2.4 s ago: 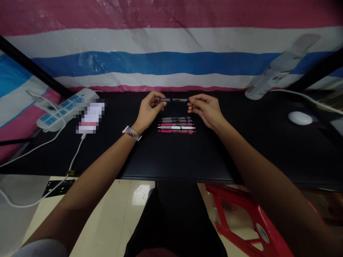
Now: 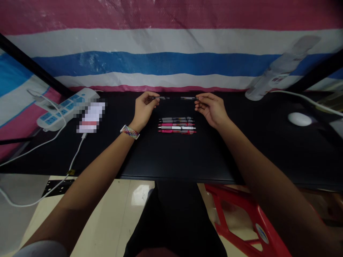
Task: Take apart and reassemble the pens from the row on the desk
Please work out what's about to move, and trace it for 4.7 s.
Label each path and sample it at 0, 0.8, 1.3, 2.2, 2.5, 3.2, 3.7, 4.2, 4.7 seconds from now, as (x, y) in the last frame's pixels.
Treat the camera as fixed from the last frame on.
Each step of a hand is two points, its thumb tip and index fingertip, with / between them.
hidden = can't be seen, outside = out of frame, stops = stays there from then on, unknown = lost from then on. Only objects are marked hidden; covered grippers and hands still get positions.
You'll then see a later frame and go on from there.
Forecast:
left hand: (158, 100)/(159, 97) (165, 104)/(165, 101) (166, 106)/(165, 103) (166, 98)/(166, 100) (167, 100)/(168, 99) (169, 100)/(166, 99) (170, 102)/(169, 102) (173, 103)/(170, 100) (173, 104)/(169, 101)
right hand: (196, 98)/(198, 97) (191, 101)/(192, 101) (188, 100)/(192, 103) (188, 99)/(191, 101) (188, 99)/(191, 101) (187, 98)/(191, 101) (188, 98)/(191, 100) (195, 93)/(191, 94) (195, 91)/(191, 94)

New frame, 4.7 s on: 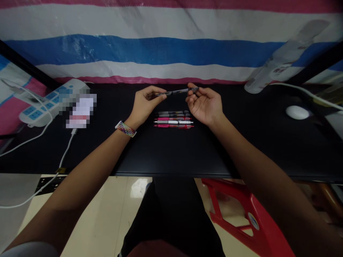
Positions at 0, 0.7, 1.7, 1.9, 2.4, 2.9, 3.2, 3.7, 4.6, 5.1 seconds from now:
black and grey gel pen: (175, 92) (175, 92) (176, 92) (177, 92) (176, 105) (175, 110) stops
left hand: (169, 96)/(165, 93) (168, 96)/(165, 93) (169, 96)/(165, 94) (169, 97)/(166, 95) (170, 105)/(170, 106) (167, 109)/(169, 110) (167, 110)/(170, 111) (166, 106)/(168, 101) (167, 95)/(169, 103) (163, 93)/(166, 101)
right hand: (193, 83)/(189, 86) (195, 82)/(189, 84) (196, 82)/(191, 83) (197, 78)/(190, 84) (183, 104)/(182, 104) (184, 110)/(180, 111) (183, 111)/(179, 112) (184, 102)/(184, 99) (178, 106)/(173, 106) (166, 125)/(167, 132)

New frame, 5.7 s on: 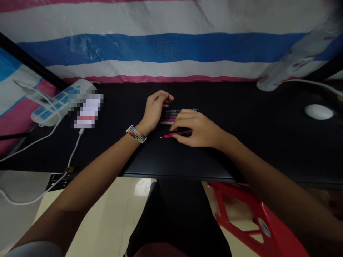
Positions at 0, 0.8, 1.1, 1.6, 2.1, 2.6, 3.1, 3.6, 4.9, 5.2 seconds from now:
red gel pen: (178, 133) (185, 102) (181, 96) (180, 96) (180, 94) (181, 94) (180, 89) (180, 90) (182, 95) (181, 96)
left hand: (166, 93)/(171, 100) (184, 102)/(181, 101) (174, 98)/(174, 95) (171, 86)/(170, 104) (174, 93)/(171, 94) (173, 89)/(167, 97) (162, 89)/(161, 86) (162, 90)/(161, 87) (172, 97)/(170, 95) (172, 100)/(170, 98)
right hand: (174, 133)/(172, 135) (186, 96)/(191, 104) (191, 94)/(195, 96) (191, 96)/(193, 93) (192, 94)/(194, 90) (193, 92)/(195, 90) (202, 90)/(202, 88) (203, 91)/(202, 87) (193, 95)/(194, 93) (194, 96)/(195, 95)

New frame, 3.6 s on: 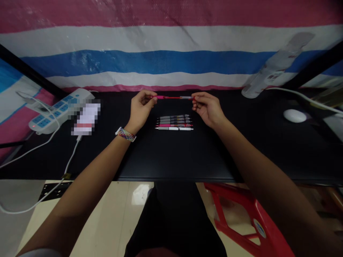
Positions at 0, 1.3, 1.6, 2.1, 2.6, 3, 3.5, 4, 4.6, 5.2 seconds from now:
left hand: (157, 99)/(155, 96) (166, 105)/(164, 103) (166, 107)/(164, 106) (168, 106)/(166, 95) (165, 107)/(167, 97) (167, 107)/(168, 104) (166, 104)/(166, 101) (168, 105)/(166, 100) (168, 102)/(165, 98) (169, 102)/(165, 100)
right hand: (193, 99)/(193, 96) (185, 103)/(186, 101) (186, 104)/(187, 102) (184, 103)/(186, 102) (184, 103)/(184, 102) (183, 103)/(185, 102) (192, 94)/(183, 97) (192, 94)/(182, 94) (196, 88)/(183, 92) (198, 89)/(183, 90)

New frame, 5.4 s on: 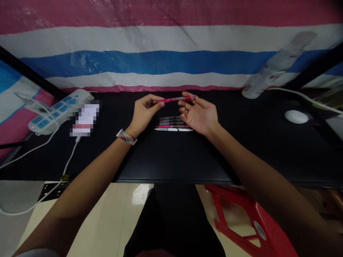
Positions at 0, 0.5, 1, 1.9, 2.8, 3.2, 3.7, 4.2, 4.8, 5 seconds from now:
red gel pen: (174, 99) (174, 99) (173, 101) (174, 115) stops
white pen with grey grip: (174, 129) (174, 129) (174, 129) (174, 129) (174, 129) (174, 129) (171, 130) (170, 135) (173, 118) (175, 112)
left hand: (168, 103)/(164, 100) (168, 103)/(164, 102) (166, 105)/(164, 101) (163, 114)/(167, 114) (165, 107)/(169, 112) (162, 105)/(165, 109) (162, 105)/(165, 109) (158, 103)/(161, 107) (163, 95)/(164, 107) (168, 98)/(170, 108)
right hand: (193, 92)/(182, 92) (193, 89)/(182, 93) (186, 98)/(188, 99) (183, 114)/(180, 115) (180, 111)/(175, 113) (175, 119)/(172, 123) (171, 127)/(170, 132) (169, 132)/(172, 135) (174, 119)/(173, 121) (177, 113)/(174, 113)

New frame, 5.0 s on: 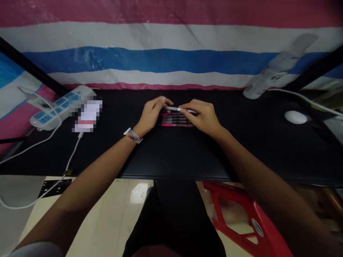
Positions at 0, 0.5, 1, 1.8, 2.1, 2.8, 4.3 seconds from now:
white pen with grey grip: (178, 109) (176, 100) (175, 100) (177, 98) (176, 98) (175, 95) (176, 100)
left hand: (172, 96)/(173, 106) (171, 101)/(167, 100) (170, 94)/(164, 97) (168, 95)/(162, 99) (166, 94)/(161, 102) (158, 97)/(157, 94) (167, 94)/(160, 107)
right hand: (180, 110)/(177, 111) (187, 99)/(188, 100) (185, 99)/(187, 99) (188, 97)/(190, 97) (189, 97)/(191, 97) (197, 95)/(197, 94) (189, 100)/(189, 99)

